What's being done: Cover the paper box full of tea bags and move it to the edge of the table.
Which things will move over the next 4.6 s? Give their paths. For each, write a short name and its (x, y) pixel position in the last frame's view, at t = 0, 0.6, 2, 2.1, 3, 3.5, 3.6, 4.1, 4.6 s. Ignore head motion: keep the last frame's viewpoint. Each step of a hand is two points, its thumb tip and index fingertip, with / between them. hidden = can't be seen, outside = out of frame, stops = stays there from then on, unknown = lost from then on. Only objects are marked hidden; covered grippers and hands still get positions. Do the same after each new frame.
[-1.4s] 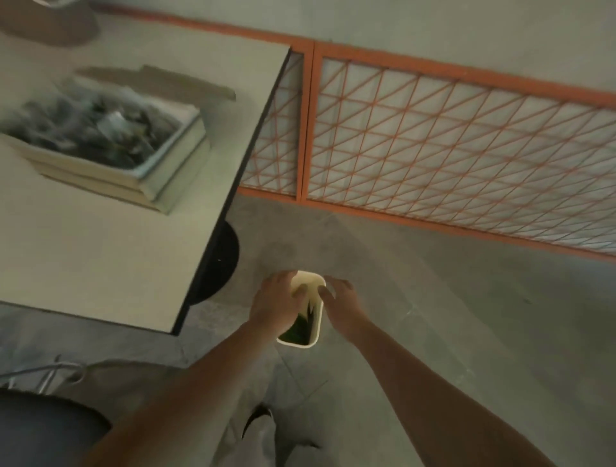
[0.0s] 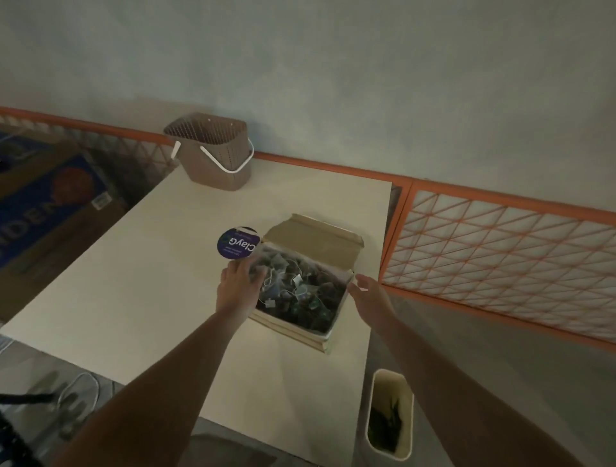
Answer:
wood-patterned paper box of tea bags: (300, 289) (292, 289) (278, 282) (279, 284) (290, 291) (270, 266) (263, 256) (224, 242) (200, 225)
left hand: (262, 267)/(259, 257) (290, 282)/(285, 283) (229, 239)/(250, 255) (222, 236)/(246, 251) (244, 284)/(246, 269) (222, 268)/(230, 252) (214, 260)/(224, 247) (179, 248)/(183, 239) (155, 224)/(157, 222)
right hand: (349, 283)/(356, 276) (347, 269)/(352, 274) (340, 250)/(342, 244) (331, 262)/(333, 264) (314, 312)/(337, 310) (296, 281)/(313, 276) (283, 270)/(301, 264) (240, 252)/(272, 233) (209, 234)/(241, 217)

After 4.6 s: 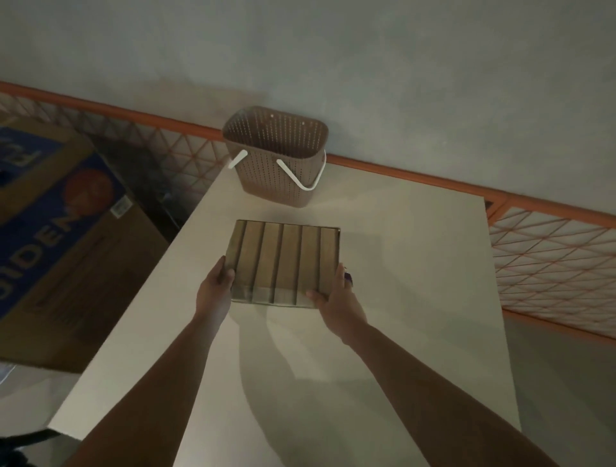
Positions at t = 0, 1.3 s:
wood-patterned paper box of tea bags: (283, 264) (236, 215)
left hand: (232, 268)/(227, 260) (192, 209)/(193, 200)
right hand: (311, 287)/(343, 260) (255, 237)/(293, 223)

